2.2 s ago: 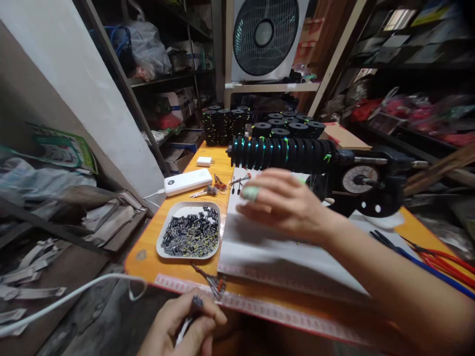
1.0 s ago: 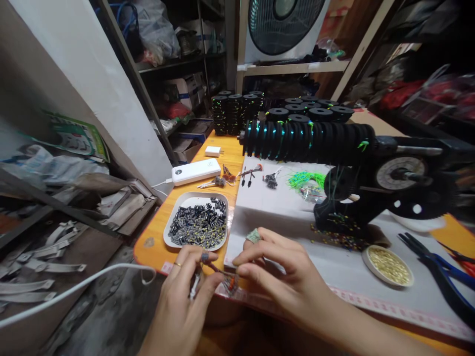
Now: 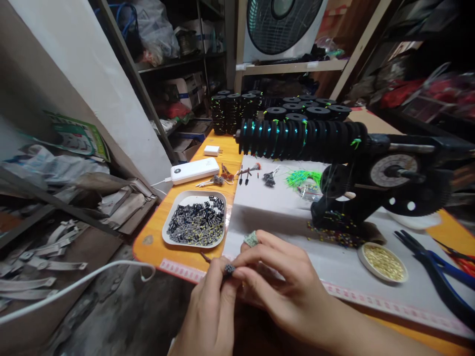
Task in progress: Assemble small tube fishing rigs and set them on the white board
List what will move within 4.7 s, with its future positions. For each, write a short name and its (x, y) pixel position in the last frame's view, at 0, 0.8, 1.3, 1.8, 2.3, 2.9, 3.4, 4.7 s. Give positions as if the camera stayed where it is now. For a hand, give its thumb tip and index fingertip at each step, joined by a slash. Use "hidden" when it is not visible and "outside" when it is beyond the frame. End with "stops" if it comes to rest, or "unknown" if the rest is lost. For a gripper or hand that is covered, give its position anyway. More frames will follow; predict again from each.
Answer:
bunch of gray stopper beads on wires: (228, 271) (205, 263) (210, 262) (217, 264) (162, 282) (217, 270) (211, 262) (204, 270)
bunch of orange stopper beads on wires: (206, 259) (206, 259) (206, 259) (206, 259) (206, 259) (226, 274) (228, 258) (216, 266)
left hand: (231, 275)/(233, 267) (213, 265)/(216, 291) (216, 266)/(225, 285) (225, 268)/(235, 276) (177, 269)/(179, 280) (212, 271)/(223, 280) (230, 255)/(232, 259) (229, 264)/(227, 277)
right hand: (243, 263)/(235, 272) (243, 261)/(232, 269) (242, 268)/(231, 273) (239, 278)/(226, 278) (252, 266)/(248, 277) (244, 260)/(241, 272) (243, 260)/(238, 264) (246, 248)/(246, 262)

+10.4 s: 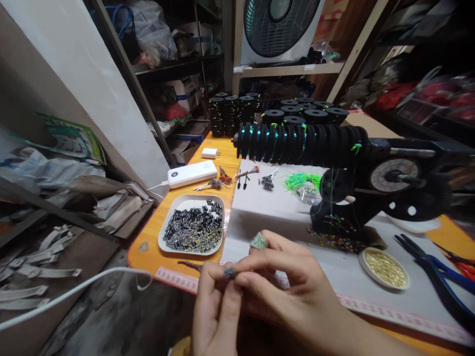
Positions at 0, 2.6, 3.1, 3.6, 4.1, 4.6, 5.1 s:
bunch of gray stopper beads on wires: hidden (172, 336) (151, 347) outside (171, 275) (195, 229) (202, 273)
small black tube rig: hidden hidden hidden hidden hidden (219, 226) (227, 279)
right hand: (241, 272)/(234, 279) (244, 285)/(231, 290) (222, 350)/(198, 328) (245, 293)/(234, 290) (254, 271)/(242, 280) (250, 261)/(244, 273) (266, 282)/(267, 302)

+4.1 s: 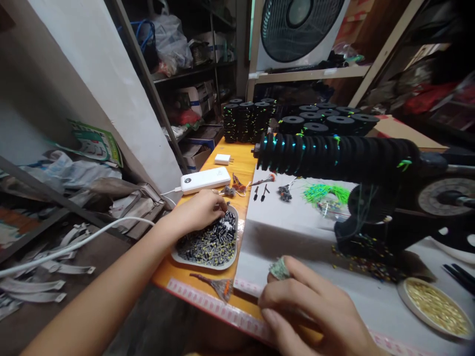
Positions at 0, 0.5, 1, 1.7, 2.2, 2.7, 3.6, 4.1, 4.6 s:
bunch of gray stopper beads on wires: (187, 296) (211, 244) (220, 296) (219, 301) (219, 302) (215, 297) (226, 328) (215, 307) (204, 285)
small black tube rig: hidden (237, 242) (248, 307) (254, 318) (255, 317) (248, 308) (251, 267) (253, 246) (279, 217)
left hand: (230, 212)/(227, 211) (239, 241)/(232, 241) (246, 303)/(243, 300) (259, 312)/(245, 308) (262, 312)/(247, 309) (261, 311)/(242, 299) (265, 335)/outside unknown
right hand: (278, 301)/(265, 311) (273, 287)/(267, 302) (293, 317)/(296, 342) (288, 318)/outside (283, 317)/(286, 350) (271, 312)/(248, 296) (264, 306)/(266, 324) (286, 244)/(258, 225) (265, 330)/(255, 340)

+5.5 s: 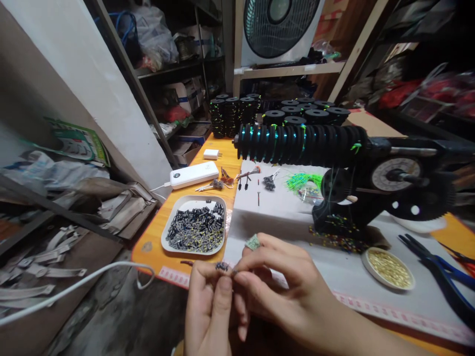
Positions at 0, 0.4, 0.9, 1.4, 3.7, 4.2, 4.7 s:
bunch of gray stopper beads on wires: (222, 268) (216, 281) (221, 277) (220, 278) hidden (232, 254) (222, 257)
small black tube rig: (258, 199) (262, 199) (262, 199) (263, 199) (239, 204) (251, 184) (251, 184)
left hand: (224, 274)/(225, 288) (213, 282)/(220, 297) (218, 279)/(220, 293) (216, 278)/(220, 294) unknown
right hand: (245, 272)/(238, 284) (244, 274)/(236, 288) (245, 277)/(238, 292) (244, 275)/(239, 292) (257, 169)/(254, 179) (250, 320)/(257, 336) (245, 301)/(243, 303)

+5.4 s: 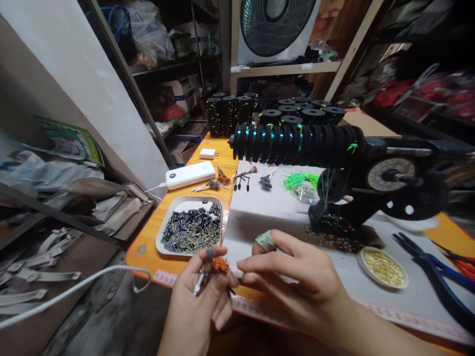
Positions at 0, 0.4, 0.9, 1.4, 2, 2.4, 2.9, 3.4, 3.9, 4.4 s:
bunch of gray stopper beads on wires: (206, 265) (223, 265) (209, 274) (199, 280) (199, 284) (216, 280) (171, 270) (218, 241) (242, 262) (215, 265)
bunch of orange stopper beads on wires: (220, 266) (238, 265) (221, 264) (212, 277) (215, 283) (232, 281) (185, 261) (244, 248) stops
left hand: (230, 264)/(223, 262) (253, 264)/(244, 271) (235, 264)/(232, 273) (221, 274)/(215, 275) (219, 274)/(219, 284) (236, 271)/(235, 284) (195, 257)/(188, 259) (221, 245)/(229, 253) (250, 262)/(252, 265) (218, 263)/(219, 284)
right hand: (252, 271)/(239, 271) (252, 262)/(248, 270) (258, 269)/(249, 273) (268, 264)/(252, 269) (257, 272)/(246, 271) (254, 279)/(245, 282) (269, 258)/(264, 269) (258, 254)/(253, 260) (253, 262)/(248, 269) (256, 264)/(250, 275)

